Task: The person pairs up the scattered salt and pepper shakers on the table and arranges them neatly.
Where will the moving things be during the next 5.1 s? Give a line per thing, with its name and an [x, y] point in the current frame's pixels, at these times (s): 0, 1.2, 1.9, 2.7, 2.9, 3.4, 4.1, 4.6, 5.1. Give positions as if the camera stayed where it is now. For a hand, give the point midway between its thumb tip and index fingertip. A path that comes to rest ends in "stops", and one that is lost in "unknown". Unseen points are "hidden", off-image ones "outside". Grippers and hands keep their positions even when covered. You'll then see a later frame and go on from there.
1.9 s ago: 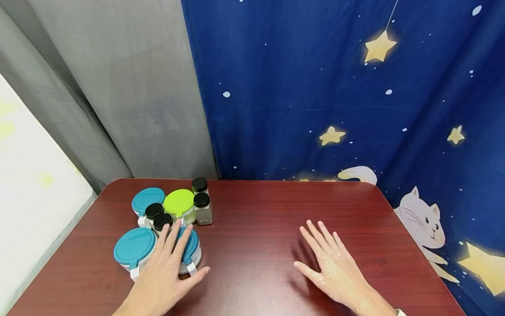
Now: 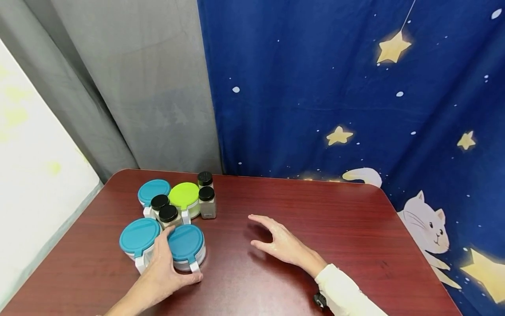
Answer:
white seasoning pot with teal lid: [187, 246] [186, 245] [187, 245] [187, 246] [187, 246] [186, 246] [188, 247] [197, 244] [209, 241]
square glass shaker with black cap: [208, 202] [208, 202] [208, 203] [213, 209] [213, 209] [218, 217] [228, 226] [234, 231] [243, 233]
left hand: [183, 250] [182, 251] [182, 250] [184, 250] [185, 249] [183, 250] [185, 251] [193, 247] [207, 244]
right hand: [245, 230] [216, 203] [204, 202] [207, 207] [207, 209] [209, 217] [221, 227] [226, 232] [235, 234]

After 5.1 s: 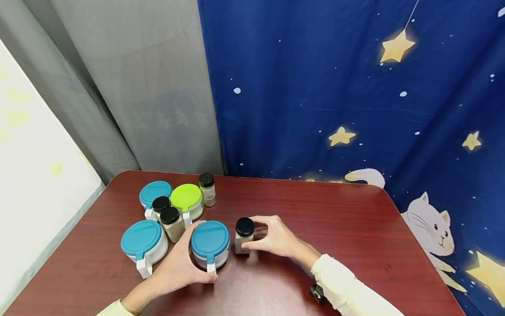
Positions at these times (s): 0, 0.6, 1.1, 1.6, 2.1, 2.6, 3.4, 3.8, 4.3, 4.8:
white seasoning pot with teal lid: [211, 243] [222, 240] [229, 238] [239, 237] [247, 235] [256, 231] [266, 227] [272, 226] [278, 225] [284, 223]
square glass shaker with black cap: [245, 235] [257, 231] [263, 233] [274, 234] [282, 228] [288, 228] [297, 229] [304, 228] [317, 223] [322, 223]
left hand: [208, 247] [220, 242] [227, 241] [236, 241] [243, 239] [252, 235] [262, 232] [269, 230] [274, 229] [280, 228]
right hand: [236, 236] [250, 232] [257, 234] [266, 234] [274, 228] [280, 229] [289, 229] [296, 227] [311, 222] [316, 222]

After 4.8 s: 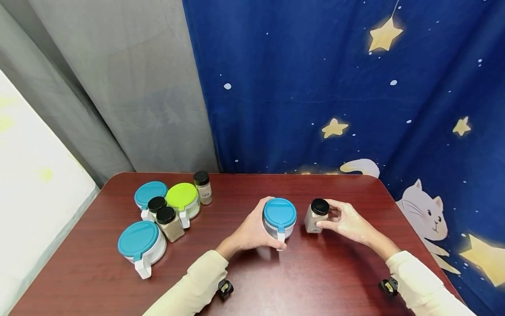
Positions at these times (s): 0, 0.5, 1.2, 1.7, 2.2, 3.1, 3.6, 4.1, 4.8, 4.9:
white seasoning pot with teal lid: [280, 218] [285, 216] [290, 210] [297, 206] [304, 204] [310, 197] [313, 196] [316, 197] stops
square glass shaker with black cap: [317, 216] [319, 214] [329, 208] [334, 206] [334, 204] [337, 199] stops
left hand: [276, 223] [283, 220] [288, 214] [294, 211] [302, 209] [308, 201] [311, 200] stops
right hand: [311, 214] [314, 212] [324, 208] [330, 204] [330, 202] [333, 196] [333, 195] [333, 195] [337, 193] [339, 192]

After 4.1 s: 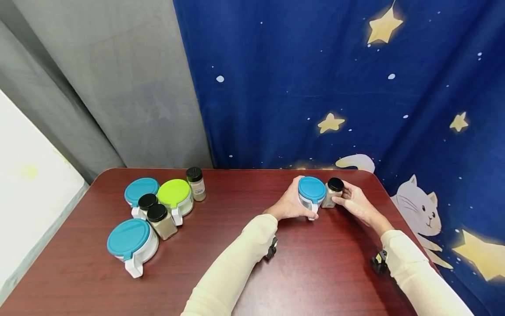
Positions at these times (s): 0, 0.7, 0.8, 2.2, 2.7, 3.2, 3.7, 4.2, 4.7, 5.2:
left hand: [308, 196] [310, 199] [309, 197] [282, 195] [271, 201] [258, 213] [240, 223] [222, 231] [197, 237] [170, 243]
right hand: [328, 191] [332, 190] [335, 188] [340, 184] [324, 196] [314, 209] [295, 221] [278, 225] [272, 227] [261, 227]

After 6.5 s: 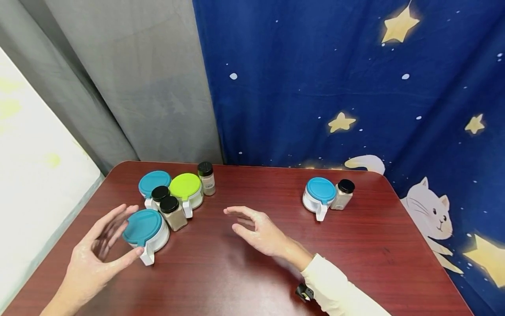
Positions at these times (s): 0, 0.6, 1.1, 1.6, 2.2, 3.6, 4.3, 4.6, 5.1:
white seasoning pot with teal lid: [145, 232] [145, 232] [145, 232] [143, 231] [142, 233] [145, 237] [146, 246] [150, 247] [159, 247]
square glass shaker with black cap: [173, 213] [173, 213] [173, 213] [171, 215] [172, 220] [174, 227] [177, 233] [183, 235] [190, 238]
left hand: [127, 230] [123, 234] [133, 232] [141, 236] [141, 240] [142, 242] [145, 249] [150, 250] unknown
right hand: [223, 219] [202, 220] [177, 212] [167, 216] [163, 217] [166, 230] [169, 235] [174, 235] [181, 238]

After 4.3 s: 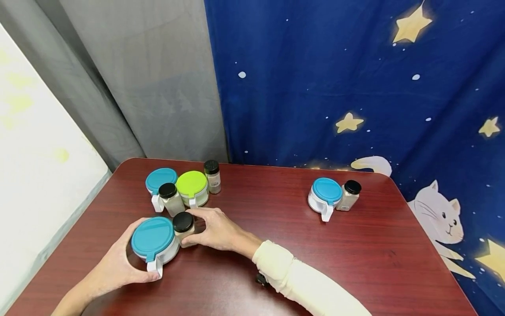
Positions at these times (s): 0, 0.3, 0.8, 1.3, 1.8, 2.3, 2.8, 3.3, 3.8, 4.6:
white seasoning pot with teal lid: [155, 241] [160, 242] [168, 241] [176, 241] [183, 241] [193, 239] [202, 240] [211, 243] [218, 241] [230, 239]
square glass shaker with black cap: [185, 229] [191, 231] [198, 234] [208, 235] [214, 234] [223, 232] [232, 234] [241, 238] [248, 237] [261, 235]
right hand: [175, 231] [180, 231] [188, 234] [197, 235] [204, 234] [213, 233] [222, 235] [232, 238] [239, 238] [252, 236]

